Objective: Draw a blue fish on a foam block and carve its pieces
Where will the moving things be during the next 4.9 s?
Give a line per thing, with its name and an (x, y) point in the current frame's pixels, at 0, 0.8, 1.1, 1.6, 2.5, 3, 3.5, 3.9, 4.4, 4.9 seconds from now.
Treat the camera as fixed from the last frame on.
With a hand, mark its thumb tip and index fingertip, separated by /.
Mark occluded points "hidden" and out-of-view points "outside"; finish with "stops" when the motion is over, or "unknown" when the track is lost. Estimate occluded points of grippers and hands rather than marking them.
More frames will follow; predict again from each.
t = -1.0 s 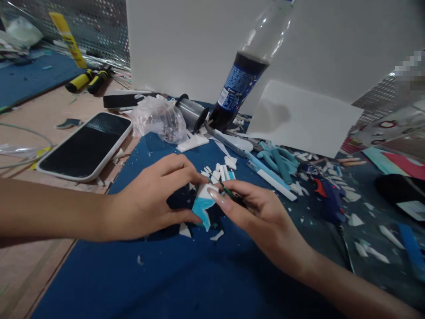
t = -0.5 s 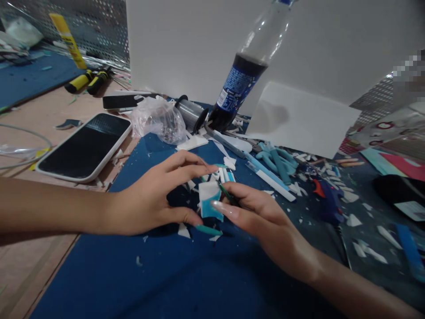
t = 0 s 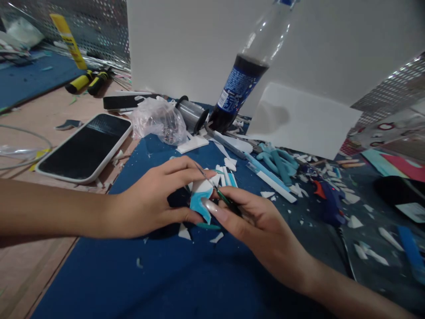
white foam piece with blue fish tail drawing: (201, 198) (206, 185) (205, 186) (203, 185) (203, 187) (202, 186) (201, 189) (201, 191) stops
green and black craft knife: (229, 203) (241, 200) (238, 202) (221, 197) (220, 198) (221, 197) (219, 201) (215, 203) (215, 203) (215, 207)
left hand: (207, 215)/(219, 178) (200, 194)/(209, 175) (202, 192)/(214, 178) (203, 196)/(215, 176) (202, 202)/(219, 172) (200, 201)/(215, 178) (202, 201)/(217, 179) (202, 202)/(214, 180) (202, 201)/(216, 182) (197, 205)/(219, 183)
right hand: (207, 202)/(210, 214) (216, 191)/(199, 188) (213, 191)/(199, 191) (230, 190)/(227, 212) (225, 193)/(238, 218) (227, 194)/(236, 219) (222, 194)/(237, 220) (221, 196)/(234, 222) (218, 195)/(230, 222) (216, 194)/(228, 223)

